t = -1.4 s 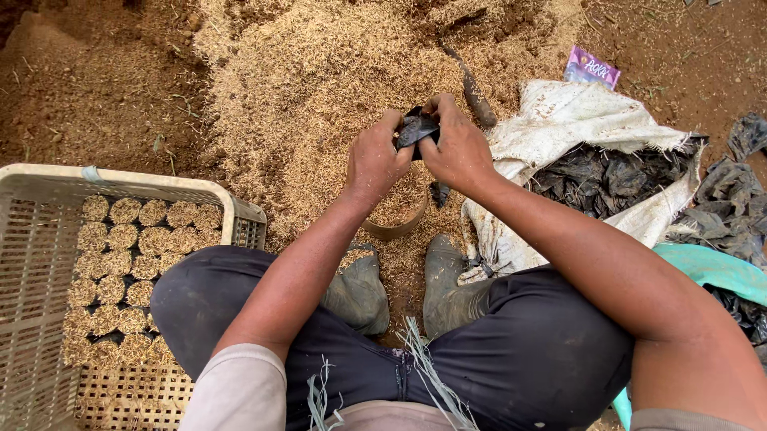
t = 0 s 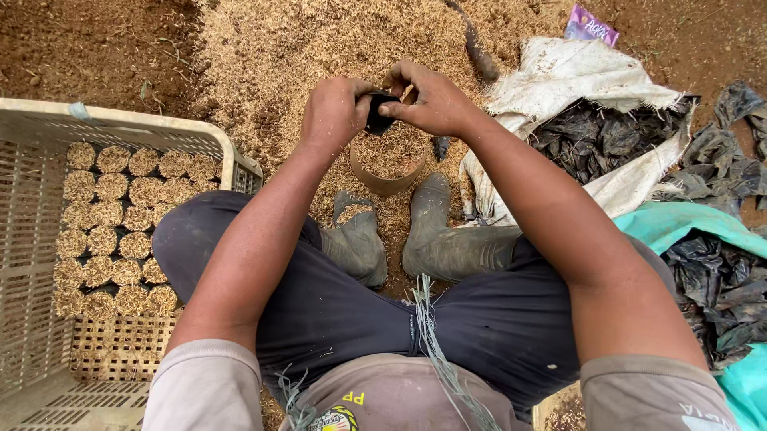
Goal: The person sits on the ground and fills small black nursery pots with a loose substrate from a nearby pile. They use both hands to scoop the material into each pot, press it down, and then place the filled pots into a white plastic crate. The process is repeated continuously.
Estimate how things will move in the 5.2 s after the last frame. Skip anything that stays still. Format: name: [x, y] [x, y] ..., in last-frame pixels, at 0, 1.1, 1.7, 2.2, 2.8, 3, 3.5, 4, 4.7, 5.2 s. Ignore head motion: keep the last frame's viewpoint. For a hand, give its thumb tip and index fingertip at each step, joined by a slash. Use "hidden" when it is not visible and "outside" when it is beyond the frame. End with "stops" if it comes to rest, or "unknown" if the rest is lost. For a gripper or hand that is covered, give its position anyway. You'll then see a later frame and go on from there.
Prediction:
small black plastic nursery pot: [380, 113] [382, 152] [383, 134] [385, 145] [381, 141] [377, 150] [378, 156] [382, 151] [383, 141] [383, 140]
left hand: [365, 101]/[375, 92] [372, 138]/[372, 135] [376, 120]/[374, 126] [360, 141]/[359, 137] [373, 148]/[367, 150] [380, 142]/[364, 140] [378, 149]/[355, 158] [391, 147]/[355, 158] [370, 140]/[358, 143] [375, 135]/[359, 141]
right hand: [390, 110]/[395, 88] [391, 126]/[395, 74] [449, 50]/[438, 64] [401, 86]/[414, 73] [382, 138]/[384, 124] [403, 91]/[417, 92] [372, 122]/[375, 75] [451, 84]/[431, 91] [389, 113]/[395, 89] [414, 135]/[392, 112]

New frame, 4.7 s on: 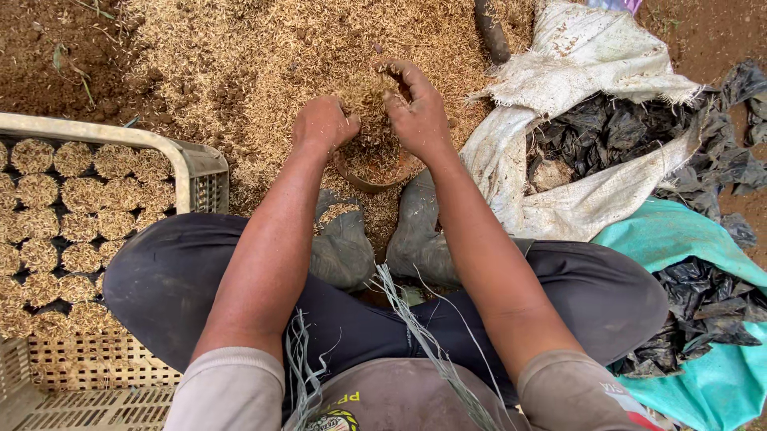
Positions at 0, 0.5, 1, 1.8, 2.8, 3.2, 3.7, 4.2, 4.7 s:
small black plastic nursery pot: [368, 125] [369, 126] [372, 128] [381, 132] [380, 133] [369, 135] [364, 150] [371, 144] [375, 134]
left hand: [353, 123]/[339, 125] [359, 120]/[341, 125] [370, 125]/[355, 109] [362, 128]/[358, 126] [361, 117]/[356, 128] [373, 130]/[342, 148] [375, 151]/[340, 161] [356, 153]/[352, 159] [352, 68]/[356, 71]
right hand: [378, 101]/[386, 69] [405, 122]/[380, 93] [403, 101]/[408, 99] [388, 143]/[404, 113] [377, 131]/[396, 112] [398, 91]/[406, 107] [318, 99]/[341, 59] [443, 47]/[423, 53] [427, 74]/[424, 75]

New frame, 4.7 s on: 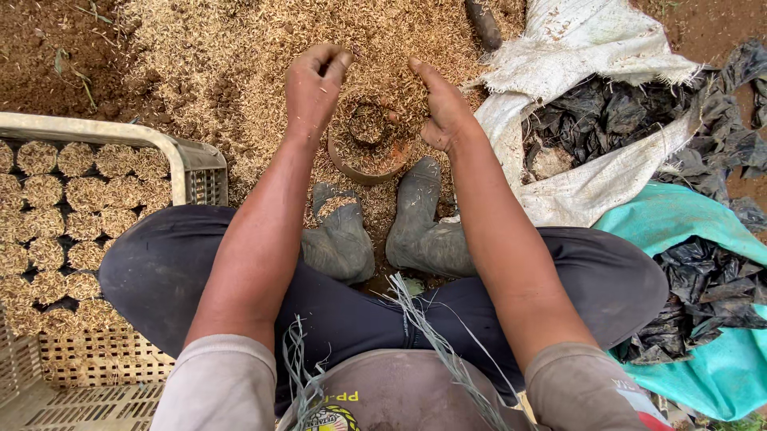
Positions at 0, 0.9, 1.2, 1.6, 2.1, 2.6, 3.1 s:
small black plastic nursery pot: [369, 125] [362, 131] [366, 127] [368, 117] [323, 69] [302, 46] [86, 96]
left hand: [343, 59]/[347, 61] [352, 130]/[359, 111] [336, 129]/[356, 108] [373, 107]/[353, 92] [335, 50]/[300, 41] [314, 23]/[290, 11] [67, 97]/[55, 54]
right hand: [417, 60]/[416, 63] [357, 151]/[366, 97] [362, 157]/[379, 88] [359, 146]/[383, 75] [428, 53]/[423, 80] [712, 257]/[620, 364] [390, 8]/[352, 36]

